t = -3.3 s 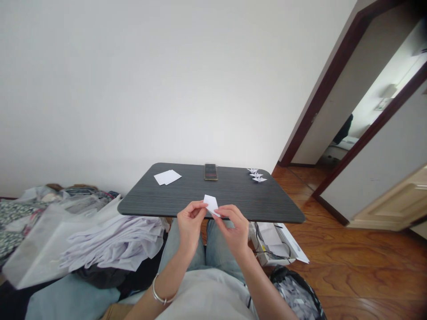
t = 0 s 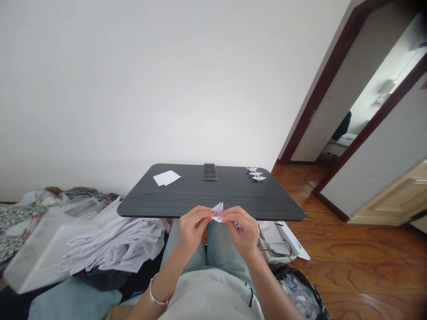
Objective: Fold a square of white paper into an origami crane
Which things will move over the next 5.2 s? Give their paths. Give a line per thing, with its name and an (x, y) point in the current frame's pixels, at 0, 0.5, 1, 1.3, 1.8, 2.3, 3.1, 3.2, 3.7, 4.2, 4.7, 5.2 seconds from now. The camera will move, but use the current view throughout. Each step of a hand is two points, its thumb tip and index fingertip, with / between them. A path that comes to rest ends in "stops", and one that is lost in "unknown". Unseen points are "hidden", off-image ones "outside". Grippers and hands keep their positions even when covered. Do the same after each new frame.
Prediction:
left hand: (211, 216)/(217, 217) (209, 218)/(218, 216) (210, 218)/(215, 219) (212, 216)/(214, 216) (216, 212)/(210, 204) (213, 207)/(209, 212) (206, 202)/(201, 205) (203, 201)/(200, 205) (211, 207)/(204, 198) (203, 205)/(207, 205) (214, 214)/(209, 210) (214, 211)/(208, 204)
right hand: (224, 218)/(218, 223) (225, 221)/(222, 224) (225, 217)/(220, 220) (222, 215)/(219, 217) (220, 211)/(223, 206) (218, 213)/(217, 210) (212, 216)/(214, 224) (216, 213)/(215, 224) (216, 212)/(217, 220) (224, 207)/(223, 214) (222, 208)/(223, 206) (216, 214)/(217, 208)

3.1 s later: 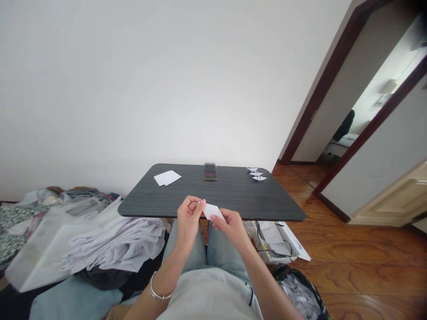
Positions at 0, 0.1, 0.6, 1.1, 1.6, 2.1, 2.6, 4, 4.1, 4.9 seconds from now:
left hand: (206, 201)/(202, 204) (203, 201)/(200, 204) (211, 207)/(204, 198) (203, 204)/(207, 204) (214, 213)/(209, 209) (214, 210)/(208, 203) (213, 210)/(212, 212) (211, 205)/(209, 212) (211, 205)/(209, 213) (210, 205)/(210, 203)
right hand: (212, 215)/(214, 223) (215, 212)/(215, 223) (216, 212)/(217, 219) (224, 206)/(223, 213) (222, 207)/(223, 205) (216, 214)/(217, 208) (219, 211)/(219, 214) (212, 213)/(214, 220) (212, 213)/(215, 221) (212, 215)/(217, 223)

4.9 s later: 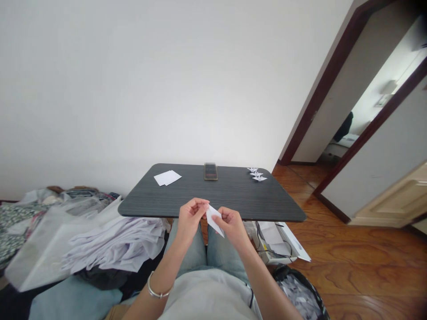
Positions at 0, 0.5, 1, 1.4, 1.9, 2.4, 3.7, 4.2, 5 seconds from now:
white folded origami paper: (213, 218) (213, 216) (213, 214) (212, 216) (212, 214) (211, 214) (211, 209) stops
left hand: (210, 205)/(209, 203) (208, 203)/(205, 200) (204, 203)/(207, 200) (206, 206)/(208, 207) (203, 201)/(207, 203) (207, 204)/(204, 212) (209, 207)/(204, 194) (209, 206)/(205, 196) (211, 208)/(209, 202)
right hand: (211, 215)/(217, 223) (211, 216)/(215, 221) (212, 215)/(214, 221) (213, 217)/(214, 223) (212, 215)/(214, 221) (211, 215)/(214, 222) (211, 215)/(213, 223) (209, 217)/(211, 224) (219, 210)/(219, 206)

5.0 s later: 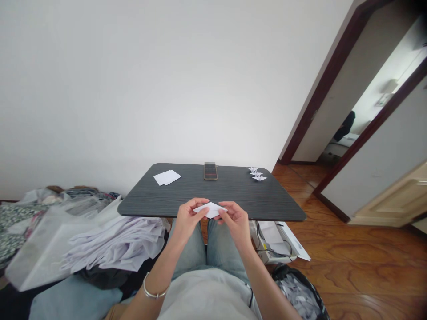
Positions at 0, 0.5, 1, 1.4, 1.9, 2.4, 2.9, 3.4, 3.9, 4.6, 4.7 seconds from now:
left hand: (211, 208)/(209, 202) (212, 209)/(210, 206) (212, 209)/(210, 209) (212, 211)/(209, 212) (211, 212)/(209, 216) (210, 210)/(207, 202) (210, 208)/(213, 212) (213, 209)/(214, 213) (211, 209)/(212, 207) (210, 213)/(213, 215) (210, 214)/(212, 215)
right hand: (219, 210)/(219, 206) (219, 211)/(219, 208) (219, 212)/(219, 210) (221, 211)/(221, 212) (222, 210)/(222, 213) (217, 212)/(218, 216) (216, 210)/(219, 214) (218, 210)/(218, 215) (216, 211)/(217, 213) (221, 212)/(218, 216) (221, 213)/(218, 216)

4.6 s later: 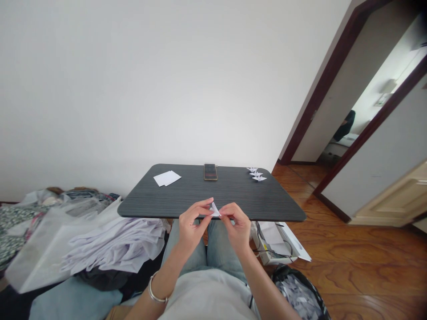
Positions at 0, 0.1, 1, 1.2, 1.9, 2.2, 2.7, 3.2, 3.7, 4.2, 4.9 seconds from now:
white folded origami paper: (215, 211) (215, 212) (214, 212) (213, 214) (216, 217) (215, 216) (215, 212) (211, 214) (210, 215) stops
left hand: (210, 214)/(213, 216) (210, 215)/(213, 216) (209, 216)/(211, 216) (208, 216)/(211, 217) (210, 219)/(212, 222) (212, 219)/(209, 215) (214, 212)/(211, 210) (214, 208)/(210, 216) (213, 206)/(211, 213) (212, 204)/(212, 209) (206, 199)/(209, 201)
right hand: (221, 213)/(219, 217) (221, 214)/(219, 218) (216, 218)/(217, 220) (216, 219)/(219, 222) (217, 220)/(221, 219) (217, 220)/(218, 214) (219, 213)/(220, 218) (216, 212)/(217, 219) (215, 213)/(216, 221) (213, 215)/(214, 224) (211, 215)/(212, 222)

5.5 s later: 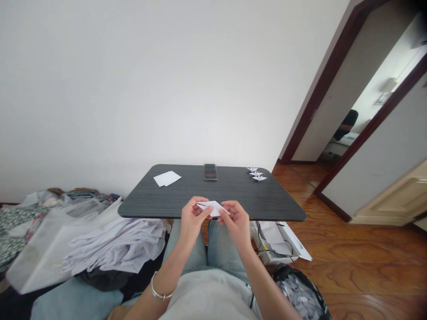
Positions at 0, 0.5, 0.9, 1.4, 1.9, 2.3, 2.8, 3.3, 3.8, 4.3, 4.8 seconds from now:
left hand: (214, 207)/(208, 202) (215, 210)/(214, 206) (215, 212)/(212, 210) (216, 213)/(212, 210) (215, 212)/(212, 211) (217, 215)/(214, 212) (216, 214)/(214, 213) (216, 214)/(215, 213) (216, 215)/(217, 214) stops
right hand: (220, 209)/(222, 207) (222, 209)/(223, 208) (222, 211)/(221, 209) (226, 208)/(223, 207) (221, 211)/(222, 208) (223, 210)/(223, 209) (224, 210)/(223, 207) (223, 210)/(222, 215) (226, 209)/(221, 212) (226, 207)/(221, 213) (223, 208)/(220, 216)

